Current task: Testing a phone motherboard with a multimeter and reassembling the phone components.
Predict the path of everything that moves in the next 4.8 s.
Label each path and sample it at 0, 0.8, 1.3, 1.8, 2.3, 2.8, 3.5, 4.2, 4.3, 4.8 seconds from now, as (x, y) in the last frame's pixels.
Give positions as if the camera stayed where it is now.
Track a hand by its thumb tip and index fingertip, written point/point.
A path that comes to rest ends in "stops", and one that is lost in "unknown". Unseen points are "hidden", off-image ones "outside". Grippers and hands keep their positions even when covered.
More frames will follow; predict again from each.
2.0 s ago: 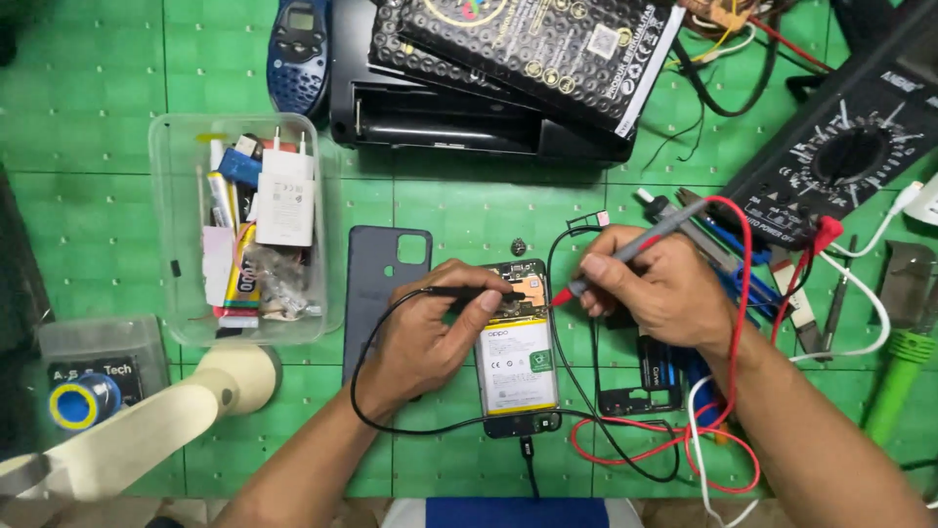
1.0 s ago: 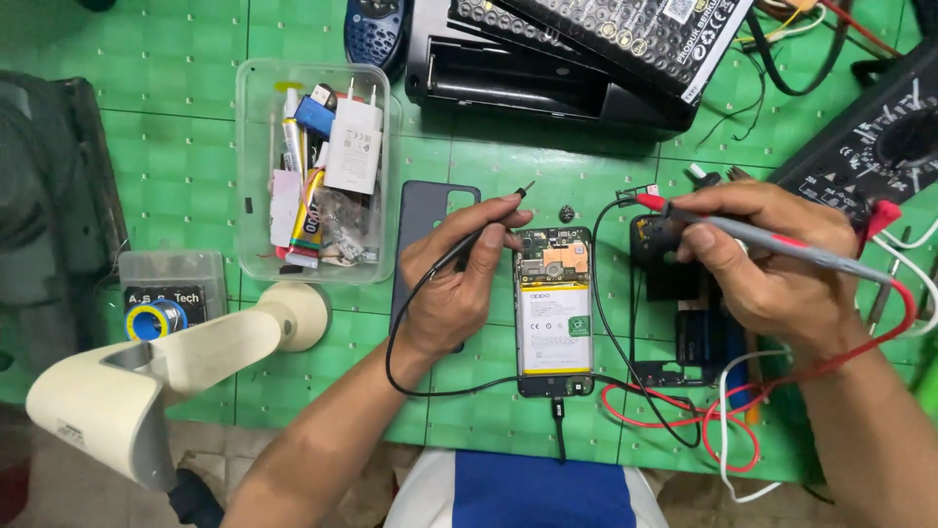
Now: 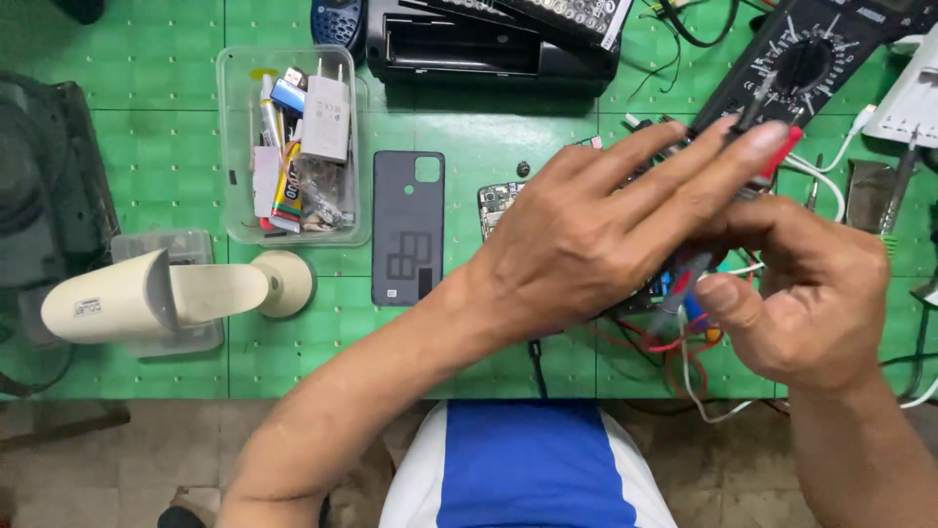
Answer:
opened smartphone with exposed battery: (495, 213) (495, 213) (495, 213) (495, 213) (495, 213) (516, 270) (518, 271) (475, 264) (472, 259) (456, 245)
red and grey multimeter probe: (677, 298) outside outside (927, 136) (810, 162) stops
black multimeter probe: (740, 125) outside outside (899, 107) hidden hidden hidden hidden hidden hidden
black charging cable: (535, 352) (535, 352) (535, 352) (535, 352) (535, 352) (535, 352) (535, 352) (535, 352) (535, 352) (570, 318)
left hand: (679, 190)/(755, 148) (599, 185)/(656, 147) (517, 300)/(527, 267) (483, 309)/(487, 280) (446, 315)/(456, 295) (444, 311)/(442, 282) (467, 298)/(456, 259) (544, 300)/(517, 245) (543, 291)/(514, 255) (516, 245)/(487, 207)
right hand: (702, 281)/(706, 234) outside outside (889, 139)/outside (888, 236)/(899, 215) (478, 322)/(529, 265) (518, 322)/(553, 257) (550, 331)/(548, 260) (547, 326)/(544, 259) (544, 334)/(557, 302)

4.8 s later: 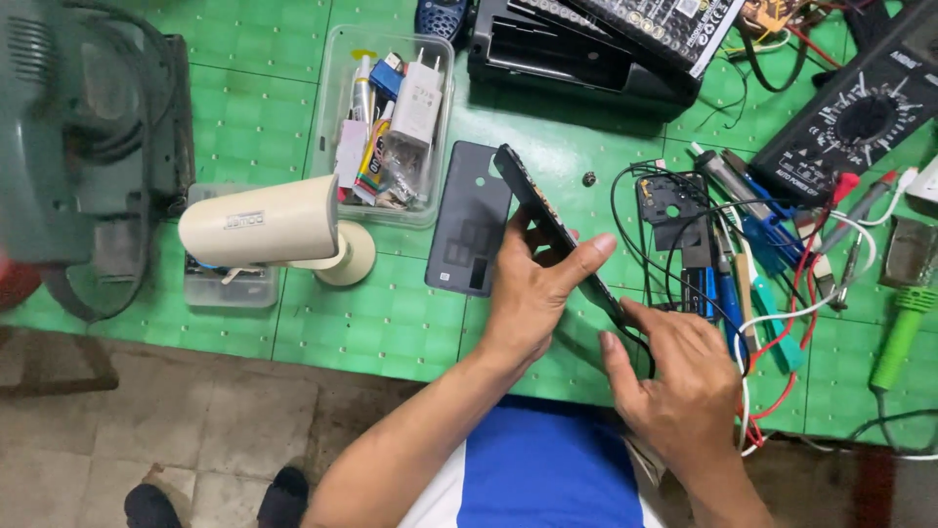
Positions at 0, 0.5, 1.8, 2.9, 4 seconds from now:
opened smartphone with exposed battery: (554, 230) (559, 229) (488, 167) (589, 258) (616, 261)
black charging cable: (626, 324) (626, 331) (648, 347) outside outside
left hand: (607, 239)/(571, 205) (604, 235)/(572, 202) (528, 176)/(498, 186) (553, 288)/(526, 215) (564, 297)/(548, 222)
right hand: (609, 332)/(625, 303) (607, 317)/(615, 306) (640, 347)/(640, 347) outside outside

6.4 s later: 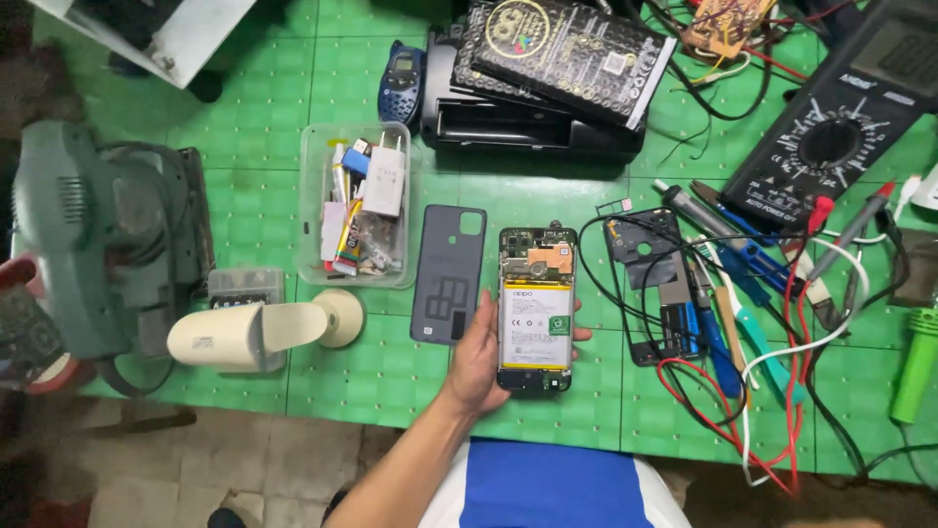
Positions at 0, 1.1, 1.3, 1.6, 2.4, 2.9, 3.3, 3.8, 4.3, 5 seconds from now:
opened smartphone with exposed battery: (536, 309) (539, 362) (538, 360) (540, 357) (548, 347) (541, 366) stops
left hand: (483, 295)/(552, 289) (527, 360)/(534, 335) (526, 360)/(535, 331) (529, 354)/(538, 327) (539, 349)/(545, 324) (535, 354)/(538, 331) (538, 357)/(541, 331) (541, 359)/(544, 331) (537, 358)/(542, 325) (535, 355)/(541, 334)
right hand: (807, 500)/(771, 479) (609, 396)/(601, 385) (607, 398)/(599, 387) (608, 396)/(601, 386) (610, 389)/(608, 369) (608, 365)/(602, 340) (605, 364)/(599, 339) (589, 350)/(573, 332) (589, 334)/(570, 336) (590, 337)/(567, 337)

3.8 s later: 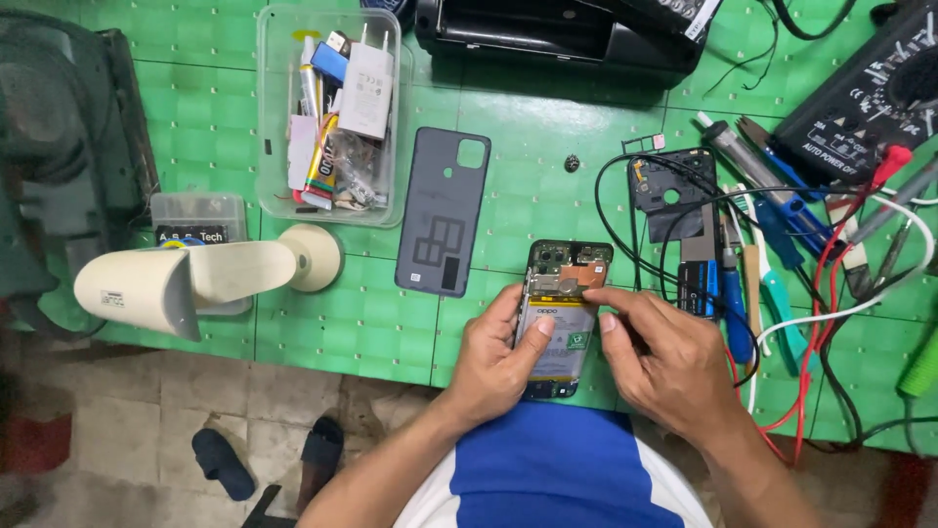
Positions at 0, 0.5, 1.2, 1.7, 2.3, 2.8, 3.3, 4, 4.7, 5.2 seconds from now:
opened smartphone with exposed battery: (560, 320) (562, 321) (555, 325) (547, 331) (546, 329) (546, 325) (528, 323) (534, 320) (543, 317) (543, 320)
small fingerprint sensor with flex cable: (640, 173) (640, 173) (640, 173) (640, 173) (640, 173) (640, 173) (640, 173) (647, 179) (656, 201) (563, 294)
left hand: (552, 321)/(556, 289) (547, 319)/(555, 283) (543, 315)/(552, 291) (531, 301)/(541, 300) (531, 305)/(541, 295) (538, 314)/(541, 285) (518, 324)/(520, 284) (523, 322)/(529, 281) (524, 317)/(513, 255) (517, 313)/(528, 272)
right hand: (609, 316)/(592, 294) (612, 298)/(588, 298) (611, 300)/(583, 297) (624, 312)/(606, 292) (623, 314)/(607, 293) (627, 303)/(612, 286) (815, 223)/(798, 203) (652, 192)/(664, 184) (658, 198)/(666, 200) (571, 299)/(572, 294)

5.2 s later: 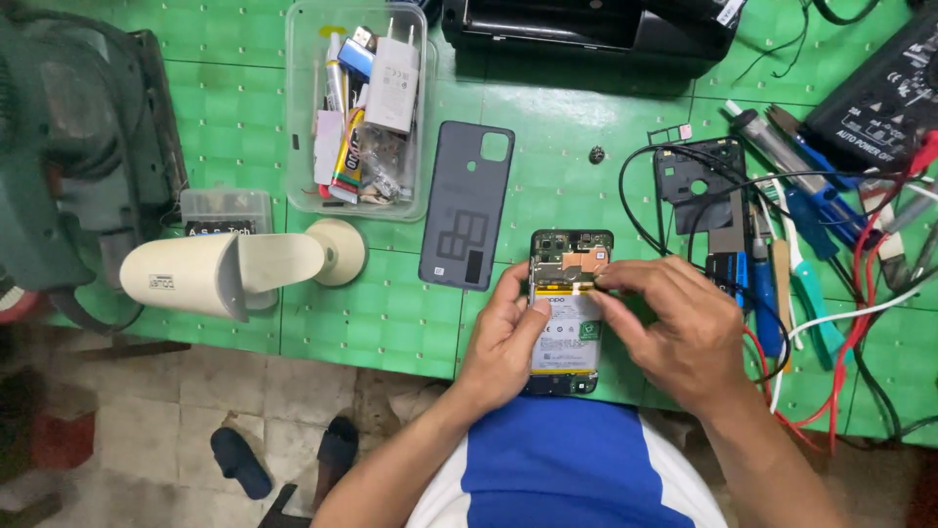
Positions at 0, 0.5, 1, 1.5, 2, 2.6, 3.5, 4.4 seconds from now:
opened smartphone with exposed battery: (566, 312) (568, 317) (569, 319) (567, 323) (568, 324) stops
small fingerprint sensor with flex cable: (586, 286) (567, 284) (563, 287) (562, 290) (563, 291) (576, 290) (579, 295) (582, 295)
left hand: (540, 305)/(550, 264) (536, 299)/(553, 275) (540, 297)/(559, 281) (539, 296)/(557, 285) (539, 299)/(559, 291) (546, 300)/(557, 301) (551, 301)/(560, 302) (555, 300)/(571, 289)
right hand: (596, 289)/(598, 284) (572, 288)/(567, 278) (571, 290)/(570, 278) (571, 295)/(570, 285) (572, 297)/(572, 287) (615, 284)/(623, 256) (569, 300)/(565, 227) (570, 297)/(569, 229)

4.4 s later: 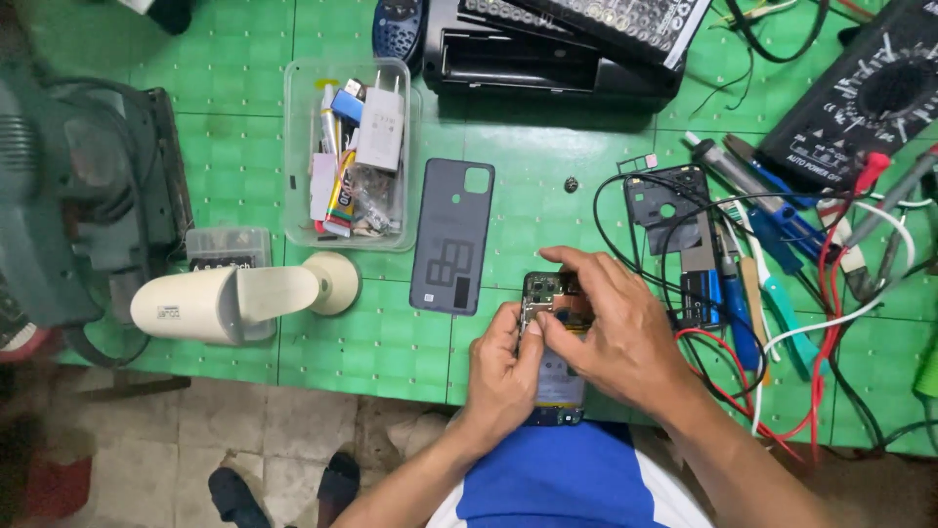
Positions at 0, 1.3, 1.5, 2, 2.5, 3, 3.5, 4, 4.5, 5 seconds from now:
opened smartphone with exposed battery: (554, 349) (554, 345) (554, 344) (553, 348) (553, 350) (550, 343) (552, 342) (552, 343) (553, 335) (531, 339)
small fingerprint sensor with flex cable: (561, 315) (556, 310) (556, 310) (556, 313) (556, 313) (552, 307) (552, 306) (552, 300) (549, 292) (532, 294)
left hand: (536, 321)/(551, 310) (533, 321)/(545, 315) (531, 322)/(541, 321) (530, 322)/(538, 328) (530, 323)/(536, 332) (527, 319)/(538, 319) (534, 325)/(540, 311) (538, 326)/(540, 299) (540, 322)/(538, 292) (516, 323)/(521, 301)
right hand: (549, 317)/(544, 254) (556, 309)/(561, 244) (619, 296)/(623, 243) (621, 334)/(620, 290) (622, 338)/(621, 297) (610, 343)/(597, 310) (602, 336)/(586, 309) (602, 330)/(572, 302) (590, 351)/(603, 289) (671, 327)/(675, 316)

